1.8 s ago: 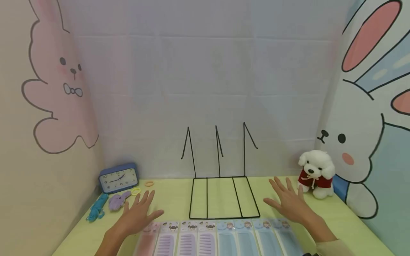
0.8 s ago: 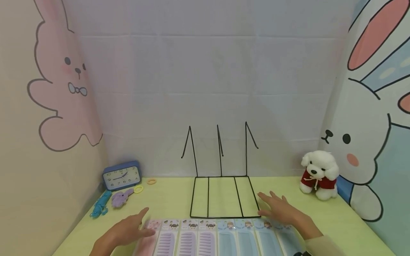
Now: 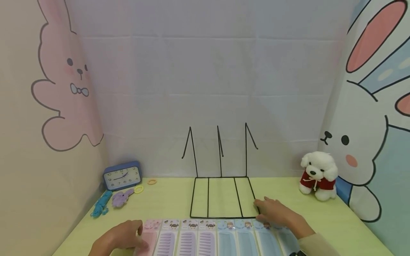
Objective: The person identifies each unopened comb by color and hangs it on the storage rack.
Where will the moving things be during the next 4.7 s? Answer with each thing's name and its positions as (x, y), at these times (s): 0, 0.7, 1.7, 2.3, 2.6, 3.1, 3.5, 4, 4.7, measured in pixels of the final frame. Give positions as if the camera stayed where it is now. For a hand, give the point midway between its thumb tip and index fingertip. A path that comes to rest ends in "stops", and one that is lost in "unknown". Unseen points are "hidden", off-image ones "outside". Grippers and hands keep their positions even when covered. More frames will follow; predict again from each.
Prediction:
packaged pink comb: (149, 242) (149, 242) (149, 242) (150, 240) (149, 241) (143, 242) (138, 240) (136, 229) (153, 210)
left hand: (144, 241) (143, 241) (143, 242) (148, 240) (145, 239) (136, 242) (134, 233) (130, 221) (142, 188)

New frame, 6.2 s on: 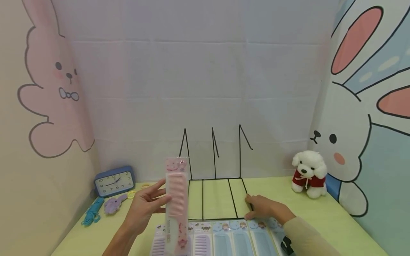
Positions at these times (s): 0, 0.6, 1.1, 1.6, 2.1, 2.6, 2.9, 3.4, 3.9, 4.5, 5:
packaged pink comb: (177, 207) (181, 202) (182, 199) (183, 188) (185, 174) (187, 165) (186, 161) (185, 159) stops
left hand: (166, 187) (169, 184) (171, 181) (173, 172) (175, 162) (179, 154) (178, 153) (179, 159) (172, 171) (162, 219) unknown

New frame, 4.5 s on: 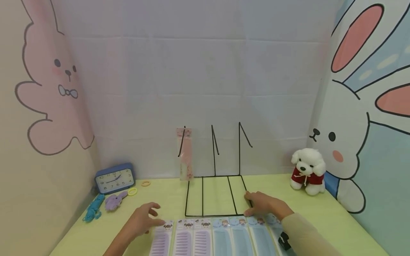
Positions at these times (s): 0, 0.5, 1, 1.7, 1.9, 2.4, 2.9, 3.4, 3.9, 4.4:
packaged purple comb: (161, 243) (161, 243) (161, 243) (161, 242) (161, 241) (162, 240) (164, 225) (193, 210) (214, 203) (217, 200)

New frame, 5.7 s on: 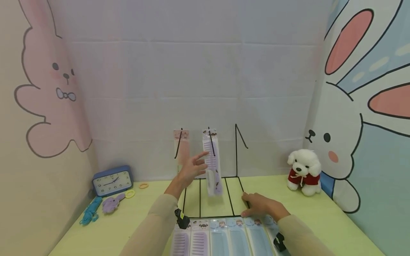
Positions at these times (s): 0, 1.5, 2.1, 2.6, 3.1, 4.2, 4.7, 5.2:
packaged purple comb: (213, 163) (208, 152) stops
packaged purple comb: (181, 245) (181, 245) (181, 245) (181, 245) (181, 245) (174, 240) (176, 239) (177, 228)
left hand: (207, 158) (202, 161) (180, 191) (177, 232) (178, 241) (170, 240) (174, 239) (173, 229)

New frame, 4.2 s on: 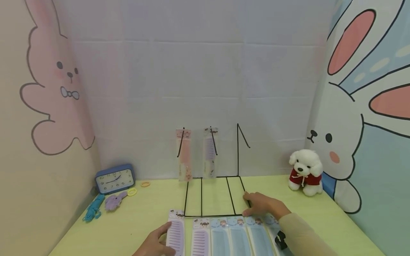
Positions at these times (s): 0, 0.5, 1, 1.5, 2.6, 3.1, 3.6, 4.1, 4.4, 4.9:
packaged purple comb: (176, 238) (178, 237) (179, 226) (200, 215) (219, 202) (218, 186) (216, 174) (214, 166) (214, 164) (212, 161)
left hand: (172, 238) (176, 237) (175, 227) (195, 215) (213, 190) (212, 176) (210, 166) (208, 159) stops

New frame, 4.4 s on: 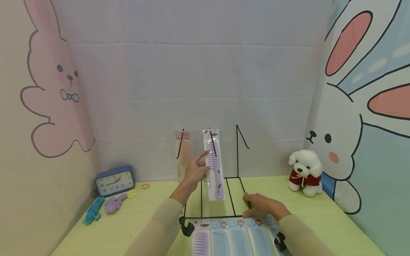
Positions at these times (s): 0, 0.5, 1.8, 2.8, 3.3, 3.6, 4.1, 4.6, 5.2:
packaged purple comb: (214, 165) (211, 162) (210, 156) stops
packaged purple comb: (201, 243) (201, 243) (201, 243) (201, 243) (201, 243) (198, 243) (192, 244) (192, 246) (188, 246)
left hand: (207, 159) (208, 159) (191, 172) (196, 241) (194, 240) unknown

